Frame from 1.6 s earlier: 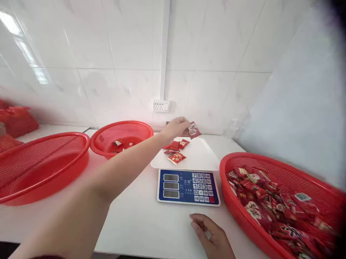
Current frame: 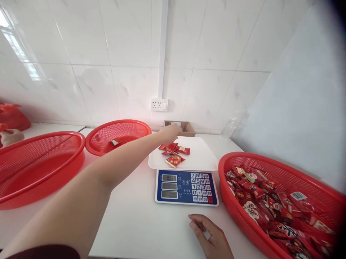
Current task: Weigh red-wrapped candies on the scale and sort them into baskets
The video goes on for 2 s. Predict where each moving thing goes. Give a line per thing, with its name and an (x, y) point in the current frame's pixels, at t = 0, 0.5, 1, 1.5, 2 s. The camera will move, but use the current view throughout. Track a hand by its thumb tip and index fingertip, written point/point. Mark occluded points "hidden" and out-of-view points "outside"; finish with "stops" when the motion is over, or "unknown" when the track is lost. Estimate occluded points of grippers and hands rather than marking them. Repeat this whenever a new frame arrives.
dark red candy packet with white label: hidden (187, 152) (187, 152) (193, 146) (180, 169)
left hand: (180, 139)/(180, 135) (184, 140)/(183, 135) (190, 154)/(184, 146) (194, 151)/(191, 147) (183, 165)/(186, 158)

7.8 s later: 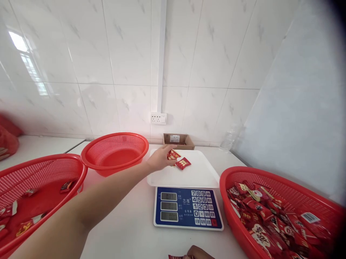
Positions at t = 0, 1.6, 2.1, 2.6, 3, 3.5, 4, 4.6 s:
handful of red-wrapped candies: hidden hidden hidden hidden hidden hidden (266, 190) (196, 161)
left hand: (176, 161)/(175, 147) (128, 168)/(128, 158) (117, 173)/(121, 163) (140, 197)/(143, 183) (141, 199)/(144, 190) (143, 200)/(145, 194) stops

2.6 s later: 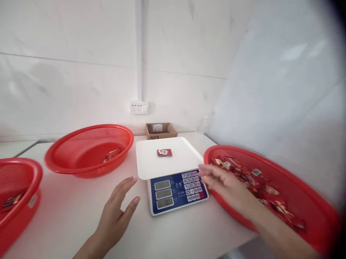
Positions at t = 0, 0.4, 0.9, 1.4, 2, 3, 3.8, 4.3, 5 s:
handful of red-wrapped candies: hidden hidden hidden (236, 161) (185, 148) (173, 158) stops
left hand: (136, 197)/(137, 181) (136, 197)/(136, 187) (139, 198)/(138, 191) (139, 199)/(138, 191) (137, 197)/(141, 190) (138, 201)/(144, 194) (138, 202)/(145, 196) stops
right hand: (204, 176)/(198, 167) (233, 192)/(226, 172) (227, 179)/(225, 164) (238, 169)/(232, 156) (181, 142)/(183, 135) (185, 149)/(177, 138) (171, 166)/(164, 155) (212, 153)/(209, 147) (237, 174)/(225, 169)

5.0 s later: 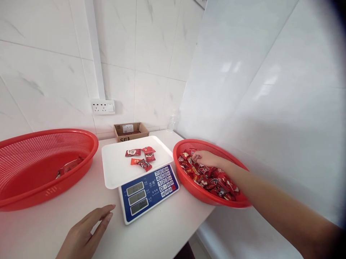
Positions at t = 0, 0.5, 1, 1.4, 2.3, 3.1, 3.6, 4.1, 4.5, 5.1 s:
red and white wrapped candy: hidden hidden hidden hidden (195, 153) (135, 146) (128, 159) stops
right hand: (198, 163)/(190, 161) (194, 162)/(191, 164) (189, 167)/(185, 166) (196, 168)/(192, 161) (197, 152)/(199, 153) (139, 146)/(137, 139) (165, 141)/(163, 138) unknown

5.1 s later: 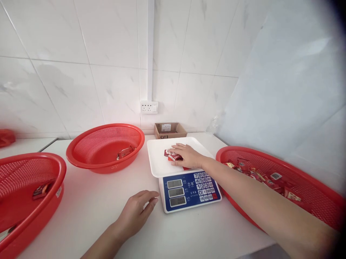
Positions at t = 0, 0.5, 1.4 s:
left hand: (155, 199)/(160, 196) (154, 198)/(159, 196) (188, 157)/(183, 150)
right hand: (171, 163)/(168, 150) (198, 190)/(190, 175) (200, 238)/(196, 240)

